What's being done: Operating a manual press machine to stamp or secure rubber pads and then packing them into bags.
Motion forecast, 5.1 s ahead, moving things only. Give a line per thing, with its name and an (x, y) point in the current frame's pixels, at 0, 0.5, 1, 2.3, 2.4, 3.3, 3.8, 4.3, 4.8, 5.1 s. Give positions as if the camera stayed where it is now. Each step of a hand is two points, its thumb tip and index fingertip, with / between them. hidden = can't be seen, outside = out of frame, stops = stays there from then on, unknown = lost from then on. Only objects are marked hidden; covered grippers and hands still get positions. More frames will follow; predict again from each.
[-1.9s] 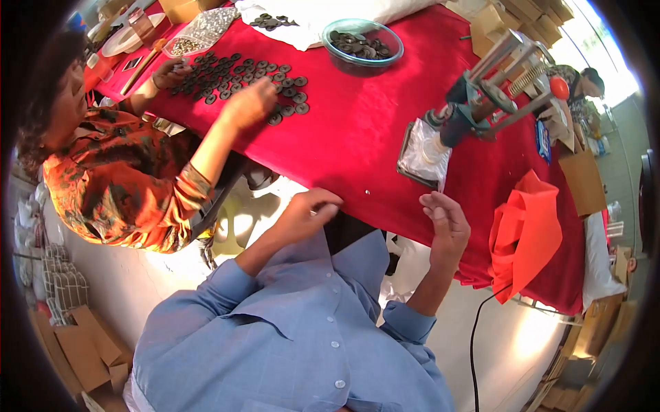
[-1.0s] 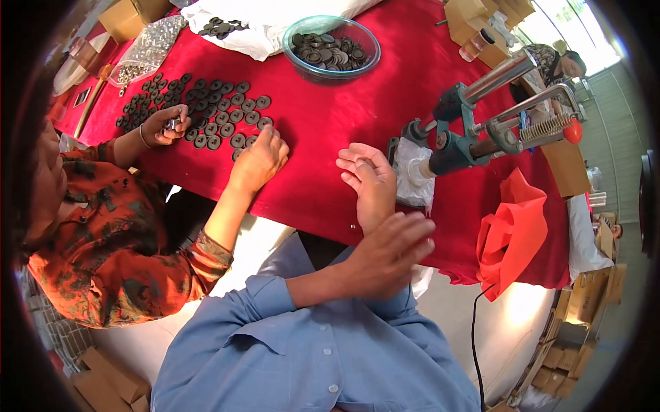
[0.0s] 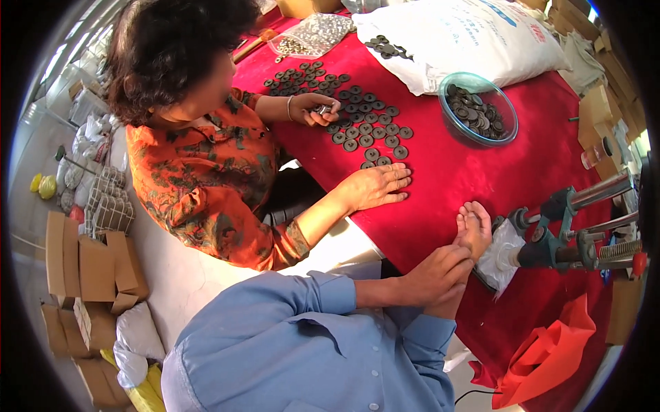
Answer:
left hand: (462, 286)/(468, 268) (432, 238)/(426, 235) (431, 240)/(426, 231) (127, 318)/outside unknown
right hand: (471, 212)/(474, 203) (467, 208)/(469, 198) (469, 207)/(471, 196) (444, 211)/(445, 204) (443, 209)/(444, 202) (449, 213)/(450, 207) (446, 213)/(447, 207) (446, 212)/(445, 206) (439, 212)/(440, 207) (440, 205)/(442, 200)

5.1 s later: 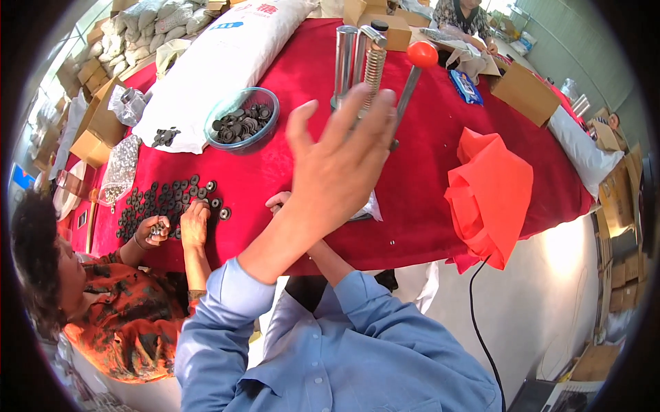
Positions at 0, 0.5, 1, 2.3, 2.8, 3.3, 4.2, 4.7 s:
left hand: (372, 149)/(382, 113) (377, 142)/(378, 121) (369, 145)/(376, 117) (376, 144)/(380, 114) (317, 218)/(304, 188) (275, 241)/(260, 221) (280, 242)/(270, 224) (279, 242)/(270, 225)
right hand: (276, 206)/(273, 202) (271, 211)/(269, 206) (327, 199)/(327, 183) (386, 126)/(380, 122) (377, 123)/(372, 120) (381, 123)/(375, 119) stops

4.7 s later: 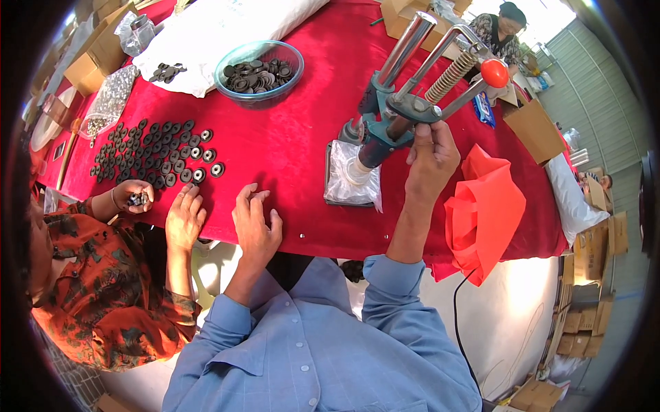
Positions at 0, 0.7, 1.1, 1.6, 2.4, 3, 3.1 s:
left hand: (271, 213)/(266, 192) (271, 212)/(267, 193) (272, 212)/(268, 193) (272, 212)/(268, 193) (371, 271)/(367, 238) (339, 263)/(342, 248) (339, 269)/(342, 254)
right hand: (421, 121)/(419, 113) (408, 130)/(414, 120) (421, 120)/(416, 113) (420, 119)/(417, 116) (290, 186)/(287, 171) (304, 180)/(299, 171) (303, 183)/(298, 174)

